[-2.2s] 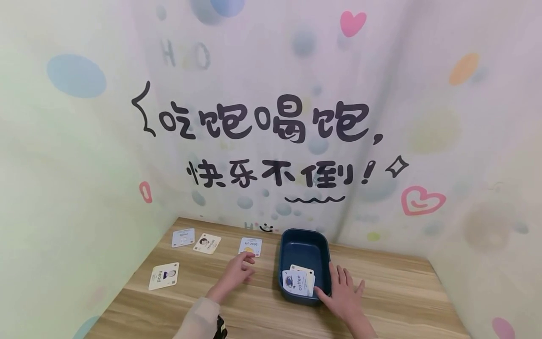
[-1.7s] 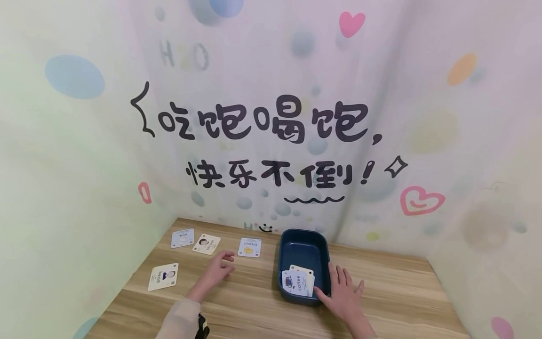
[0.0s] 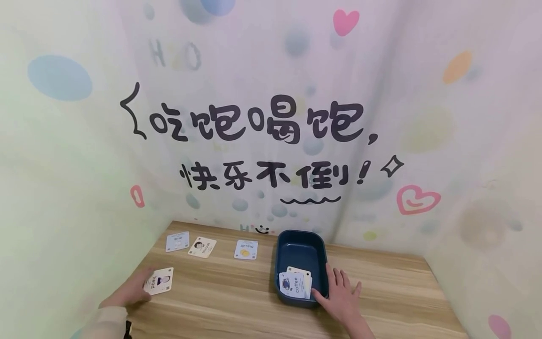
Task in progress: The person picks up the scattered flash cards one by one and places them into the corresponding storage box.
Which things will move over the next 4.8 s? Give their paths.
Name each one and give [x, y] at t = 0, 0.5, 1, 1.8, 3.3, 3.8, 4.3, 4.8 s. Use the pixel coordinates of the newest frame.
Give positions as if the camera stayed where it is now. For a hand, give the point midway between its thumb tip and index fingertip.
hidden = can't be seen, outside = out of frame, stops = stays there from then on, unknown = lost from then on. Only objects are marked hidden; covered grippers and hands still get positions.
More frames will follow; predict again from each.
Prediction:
cream flash card with a person in dark clothing: [159, 281] [160, 281] [184, 273] [222, 260] [285, 273] [292, 278] [293, 287] [293, 287]

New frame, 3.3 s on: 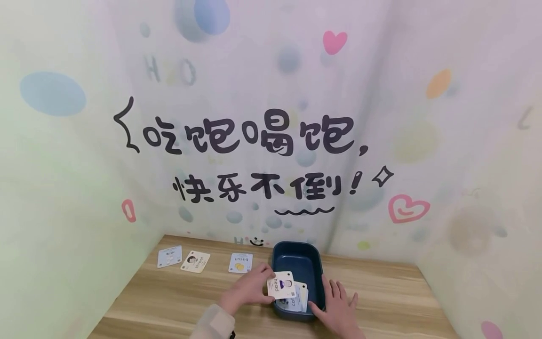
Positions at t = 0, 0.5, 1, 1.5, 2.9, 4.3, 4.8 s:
cream flash card with a person in dark clothing: [281, 284] [288, 289] [290, 300] stops
light blue biscuit flash card: [240, 263] [240, 263] [240, 263] [240, 263] [242, 263] [239, 280] [251, 273]
left hand: [274, 288] [280, 292] [277, 286] [261, 276] [236, 267] [232, 281] [247, 276]

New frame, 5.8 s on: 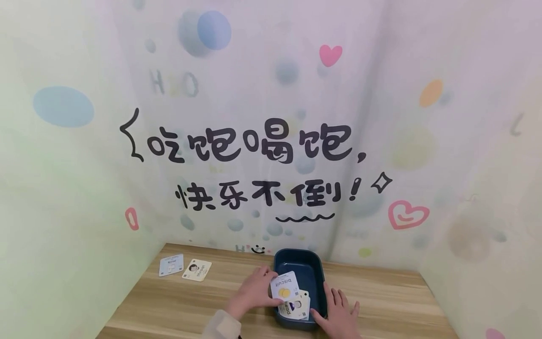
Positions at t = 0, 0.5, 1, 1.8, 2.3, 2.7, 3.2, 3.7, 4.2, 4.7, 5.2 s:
light blue biscuit flash card: [285, 287] [289, 297] [290, 307] stops
cream throat flash card: [197, 269] [197, 269] [197, 269] [197, 269] [197, 269] [197, 270] [201, 271] [201, 273] [202, 275] [206, 282] [209, 284]
left hand: [280, 288] [284, 296] [283, 293] [240, 268] [205, 268] [200, 274] [197, 277] [198, 280] [197, 280] [201, 287] [203, 287]

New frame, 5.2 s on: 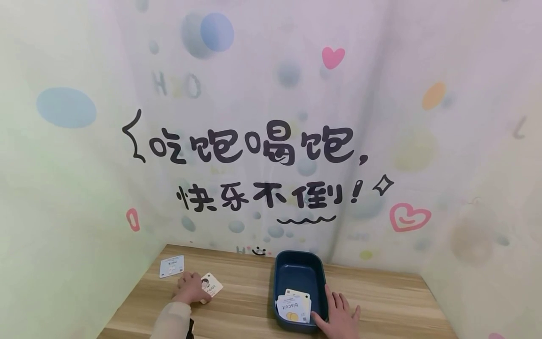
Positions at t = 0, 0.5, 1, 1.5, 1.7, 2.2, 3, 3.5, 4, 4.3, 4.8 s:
cream throat flash card: [209, 285] [218, 277] [239, 269] [267, 273] [277, 280] [287, 291] [293, 300] stops
light blue flash card with a pale picture: [172, 266] [172, 266] [172, 266] [172, 266] [172, 266] [172, 266] [172, 266] [172, 266] [173, 266] [178, 272] [180, 276]
left hand: [204, 289] [213, 280] [235, 272] [264, 276] [273, 282] [284, 292] [234, 264] [196, 270] [184, 279] [184, 285] [182, 280]

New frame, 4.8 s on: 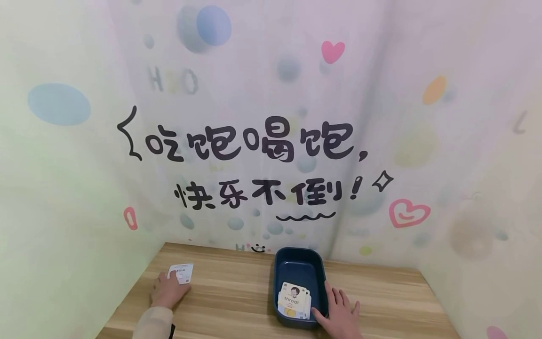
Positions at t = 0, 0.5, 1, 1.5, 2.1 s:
light blue flash card with a pale picture: [180, 274] [182, 279] [188, 277] [196, 268] [268, 263]
left hand: [181, 279] [184, 283] [186, 283] [190, 266] [257, 260]

